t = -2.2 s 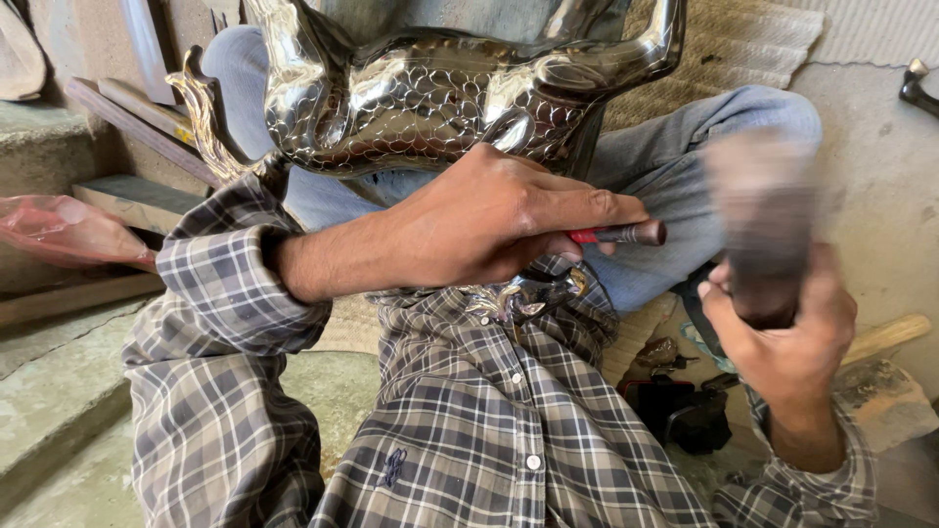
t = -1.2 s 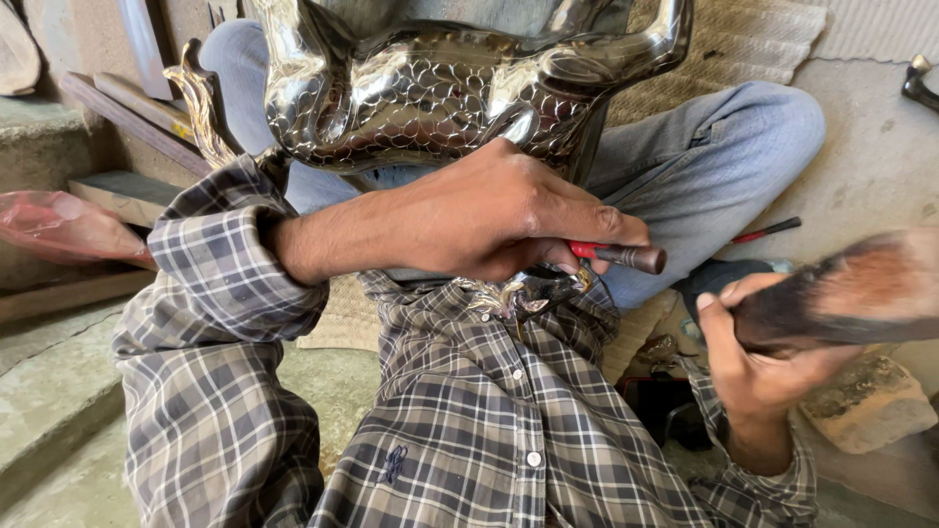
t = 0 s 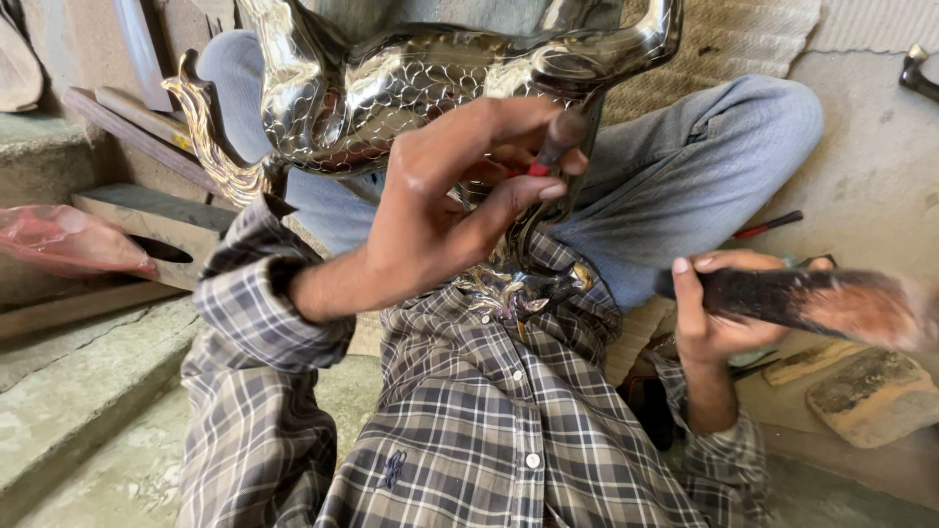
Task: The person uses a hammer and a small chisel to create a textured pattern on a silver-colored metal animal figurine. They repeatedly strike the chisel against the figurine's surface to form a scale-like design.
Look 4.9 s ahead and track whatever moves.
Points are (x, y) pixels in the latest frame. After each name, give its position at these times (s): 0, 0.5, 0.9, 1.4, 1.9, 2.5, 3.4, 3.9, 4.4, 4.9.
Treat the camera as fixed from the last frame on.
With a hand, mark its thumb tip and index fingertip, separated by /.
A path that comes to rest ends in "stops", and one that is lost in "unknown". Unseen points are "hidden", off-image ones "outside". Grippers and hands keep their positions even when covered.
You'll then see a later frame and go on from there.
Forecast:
small chisel with red band: (546, 158) (515, 157) (531, 153) (590, 146) (618, 168) (640, 203) (604, 100) (710, 129) (696, 180) (695, 184)
dark wooden bar mallet: (800, 301) (860, 137) (914, 100) (838, 105) (906, 210) (881, 226) (807, 202) (819, 188) (785, 250) (787, 230)
left hand: (554, 179)/(564, 125) (541, 169)/(509, 121) (543, 171)/(522, 125) (581, 178)/(589, 109) (589, 187)/(641, 132) (581, 185)/(667, 175) (604, 128)/(626, 56) (669, 125)/(762, 98) (672, 191)/(754, 178) (672, 184)/(748, 173)
right hand: (687, 263)/(771, 257) (731, 231)/(812, 186) (793, 207)/(795, 145) (840, 230)/(882, 114) (806, 237)/(832, 236) (759, 261)/(831, 229) (679, 229)/(746, 207) (695, 252)/(771, 221) (671, 266)/(778, 253) (661, 260)/(770, 234)

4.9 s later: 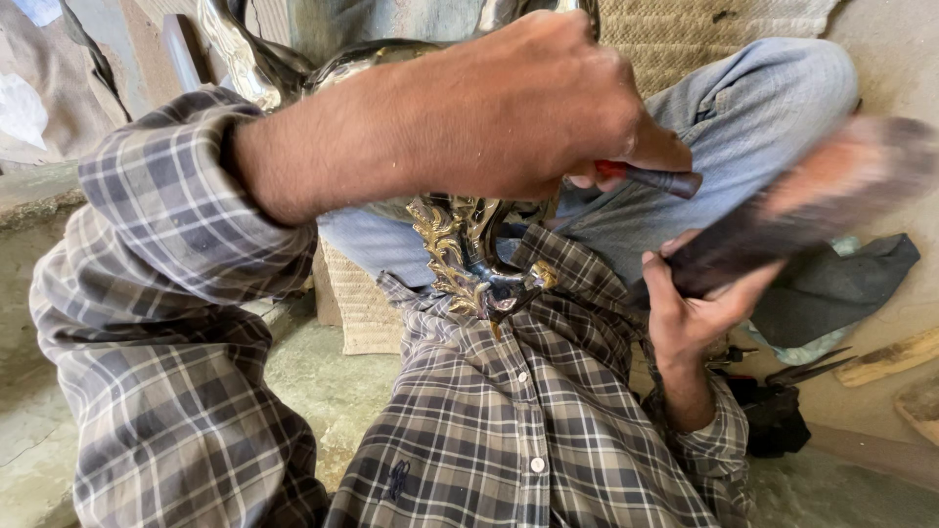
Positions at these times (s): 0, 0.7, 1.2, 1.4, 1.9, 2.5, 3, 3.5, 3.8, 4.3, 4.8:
small chisel with red band: (634, 175) (660, 139) (575, 93) (536, 96) (565, 112) (597, 108) (604, 122) (309, 89) (100, 65) (102, 168) (119, 140)
dark wooden bar mallet: (792, 213) (745, 166) (754, 120) (768, 114) (776, 117) (749, 105) (889, 129) (731, 142) (861, 61) (581, 200) hidden
left hand: (611, 176)/(689, 158) (554, 108)/(675, 98) (572, 98)/(595, 54) (539, 116)/(522, 45) (559, 128)/(566, 75) (547, 112)/(616, 64) (559, 129)/(608, 100) (550, 138)/(609, 97) (159, 63)/(24, 34) (140, 140)/(68, 155) (149, 135)/(77, 117)
right hand: (657, 252)/(769, 218) (719, 231)/(842, 199) (786, 193)/(861, 133) (802, 185)/(882, 115) (807, 204)/(921, 97) (807, 194)/(898, 90) (831, 205)/(862, 171) (783, 212)/(838, 143) (708, 187)/(862, 106) (558, 218)/(579, 142) (570, 254)/(582, 203)

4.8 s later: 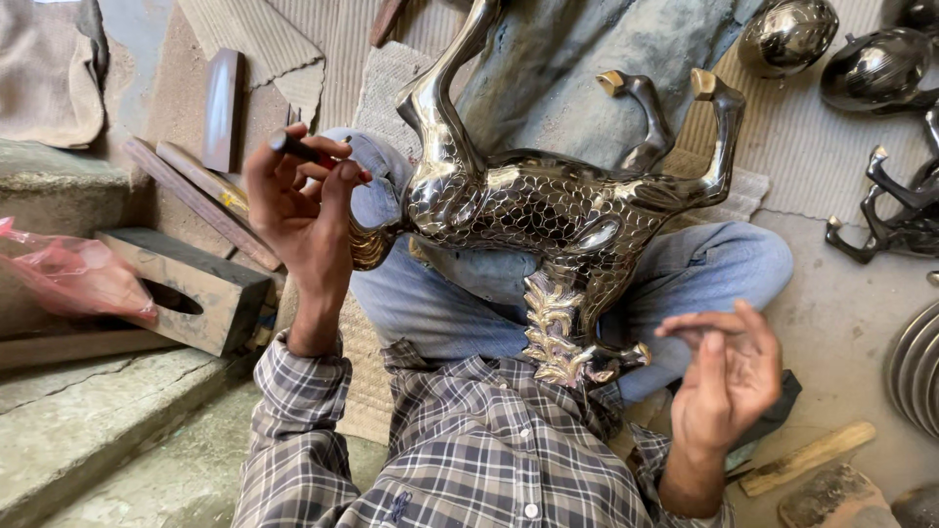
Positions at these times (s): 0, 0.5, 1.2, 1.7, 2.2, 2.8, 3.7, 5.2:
small chisel with red band: (320, 157) (328, 158) (340, 95) (407, 25) (479, 106) (725, 208) (782, 220) (616, 356)
dark wooden bar mallet: hidden hidden (620, 336) (620, 336) (618, 326) (617, 316) (901, 393) (608, 304)
silver metal horse figurine with scale pattern: (550, 210) (550, 210) (550, 210) (558, 209) (562, 195) stops
left hand: (344, 161)/(300, 127) (351, 167)/(308, 128) (378, 87)/(339, 43) (421, 19)/outside (497, 120)/(482, 62) (712, 243)/(756, 189) (754, 252)/(836, 203) (602, 357)/(630, 339)
right hand: (702, 336)/(722, 300) (592, 350)/(597, 339) (535, 373)/(533, 375) (503, 387)/(517, 354) (641, 365)/(635, 307) (603, 308)/(619, 292) (814, 408)/(902, 383) (657, 363)/(670, 346)

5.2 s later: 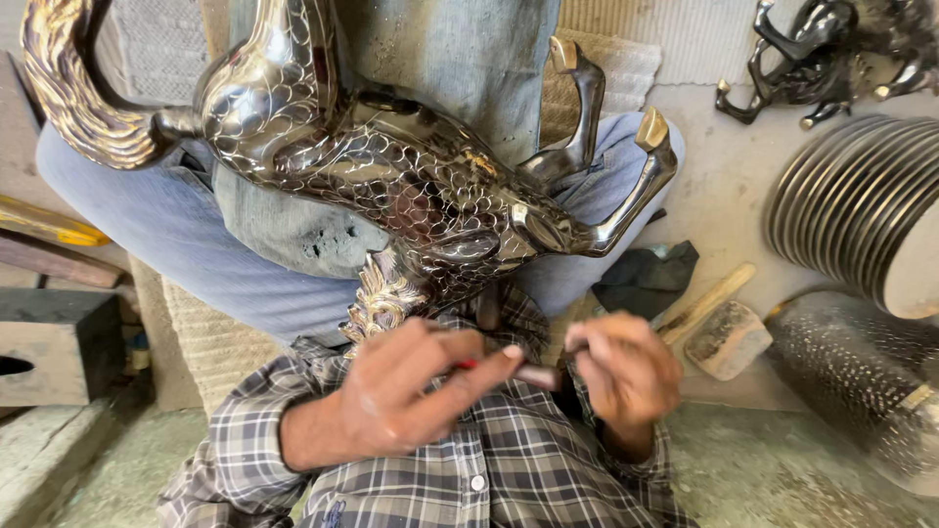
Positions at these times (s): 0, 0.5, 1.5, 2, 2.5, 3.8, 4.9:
small chisel with red band: (506, 370) (483, 378) (631, 252) (646, 229) (644, 234) (617, 243) (630, 259)
silver metal horse figurine with scale pattern: (411, 176) (411, 176) (396, 180) (408, 176) (407, 176) (392, 179) (388, 178)
left hand: (493, 369)/(517, 351) (459, 393)/(458, 368) (465, 388)/(476, 366) (464, 372)/(477, 356) (463, 373)/(472, 357) (455, 377)/(467, 358) (462, 381)/(470, 362)
right hand: (556, 339)/(567, 317) (469, 397)/(452, 399) (584, 261)/(613, 239) (574, 228)/(603, 221) (570, 233)/(579, 233) (543, 258)/(546, 248) (554, 276)/(560, 265)

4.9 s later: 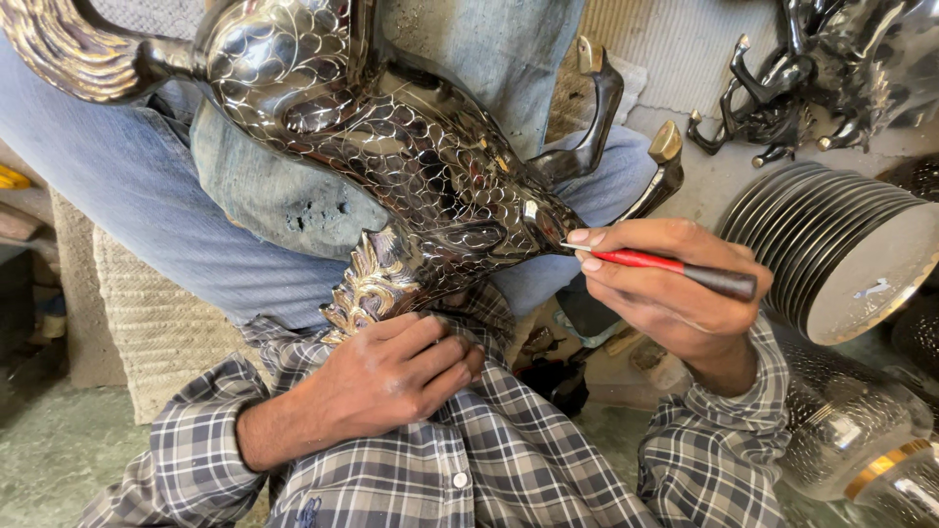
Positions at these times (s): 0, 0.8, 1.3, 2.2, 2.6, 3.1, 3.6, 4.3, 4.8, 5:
small chisel with red band: (660, 265) (512, 341) (583, 186) (685, 224) (666, 255) (660, 262) (654, 261) (668, 197) (674, 216) (681, 226)
dark wooden bar mallet: hidden hidden (487, 271) (734, 329) (752, 369) (745, 332) (772, 313) (783, 253) (826, 286) (820, 266)
silver metal horse figurine with scale pattern: (415, 154) (483, 178) stops
left hand: (457, 376)/(469, 357) (523, 355)/(542, 347) (588, 239)/(634, 113) (650, 266)/(759, 211) (623, 277)/(744, 268) (621, 280)/(736, 280) (614, 276)/(729, 277) (634, 250)/(701, 144) (647, 265)/(710, 173) (649, 270)/(724, 199)
right hand: (577, 275)/(590, 265) (542, 363)/(595, 356) (456, 246)/(484, 205) (680, 355)/(719, 310) (675, 341)/(791, 346) (699, 340)/(840, 392) (675, 326)/(804, 332) (717, 287)/(810, 289) (766, 295)/(789, 289) (750, 303)/(836, 258)

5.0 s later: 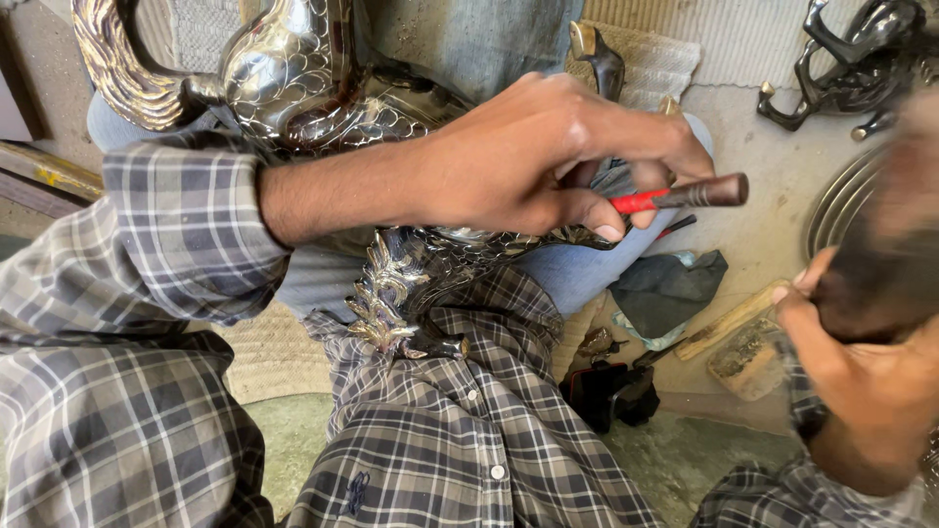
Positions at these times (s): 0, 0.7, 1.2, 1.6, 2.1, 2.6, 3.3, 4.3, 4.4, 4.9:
small chisel with red band: (660, 198) (669, 247) (657, 269) (663, 256) (659, 257) (655, 269) (629, 320) (633, 322) (617, 336) (596, 368)
dark wooden bar mallet: (885, 242) (822, 284) (836, 361) (847, 359) (849, 365) (702, 330) (710, 443) (739, 381) (725, 400) (721, 414)
left hand: (629, 247)/(705, 165) (639, 270)/(749, 245) (611, 256)/(713, 273) (625, 283)/(732, 257) (642, 285)/(758, 267) (615, 273)/(683, 254) (603, 312)/(642, 318) (603, 316)/(614, 295) (588, 315)/(600, 303) (598, 331)/(626, 342)
right hand: (801, 289)/(904, 231) (703, 317)/(844, 312) (735, 324)/(868, 338) (746, 328)/(912, 362) (736, 323)/(884, 370) (612, 285)/(712, 292) (668, 399)/(773, 478) (649, 346)/(751, 399) (654, 353)/(756, 421) (661, 372)/(749, 462)

